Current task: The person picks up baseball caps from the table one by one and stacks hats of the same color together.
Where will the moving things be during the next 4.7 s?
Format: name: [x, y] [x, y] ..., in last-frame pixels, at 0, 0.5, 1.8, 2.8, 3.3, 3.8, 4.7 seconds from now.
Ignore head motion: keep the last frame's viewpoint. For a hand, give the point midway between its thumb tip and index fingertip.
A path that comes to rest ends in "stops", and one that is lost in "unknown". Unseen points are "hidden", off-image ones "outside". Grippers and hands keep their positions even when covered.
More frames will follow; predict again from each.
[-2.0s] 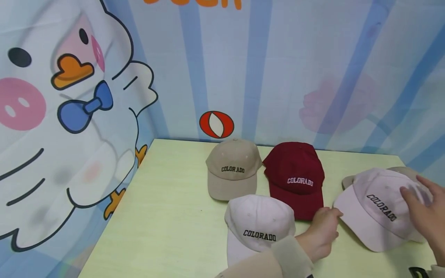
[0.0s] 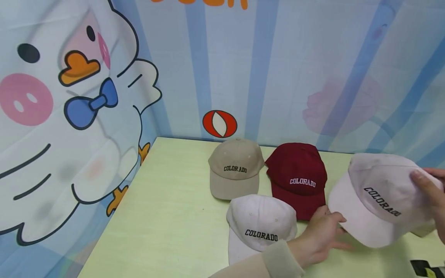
white Colorado baseball cap: [382, 198] [366, 204] [270, 237] [262, 237] stops
left hand: [335, 209] [310, 178] [256, 193] [238, 203] [238, 202] [237, 203] [267, 195]
right hand: [400, 167] [378, 169] [284, 200] [275, 210] [276, 205] [273, 203] [287, 198]

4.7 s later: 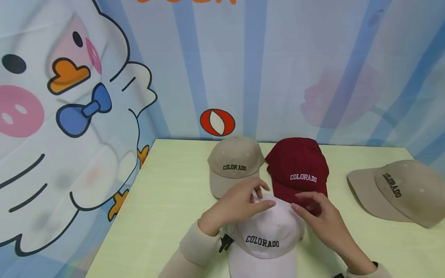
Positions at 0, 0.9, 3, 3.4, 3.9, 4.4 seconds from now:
beige Colorado baseball cap: [399, 192] [399, 192] [398, 191] [396, 188] [392, 179] [381, 170]
left hand: [266, 193] [319, 191] [353, 193] [358, 194] unknown
right hand: [288, 195] [332, 195] [424, 182] [426, 176] [433, 162] [412, 147]

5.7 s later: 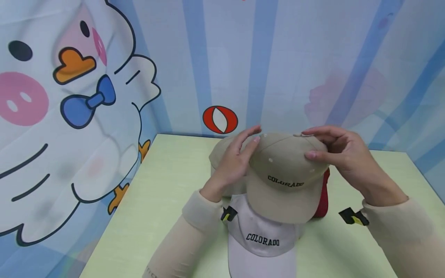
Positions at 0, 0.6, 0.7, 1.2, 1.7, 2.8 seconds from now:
beige Colorado baseball cap: [285, 176] [255, 159] [251, 157] [237, 157] [236, 162] [235, 167]
left hand: [256, 134] [231, 128] [227, 127] [219, 128] [220, 134] [216, 144]
right hand: [298, 144] [267, 135] [262, 134] [247, 133] [250, 140] [248, 151]

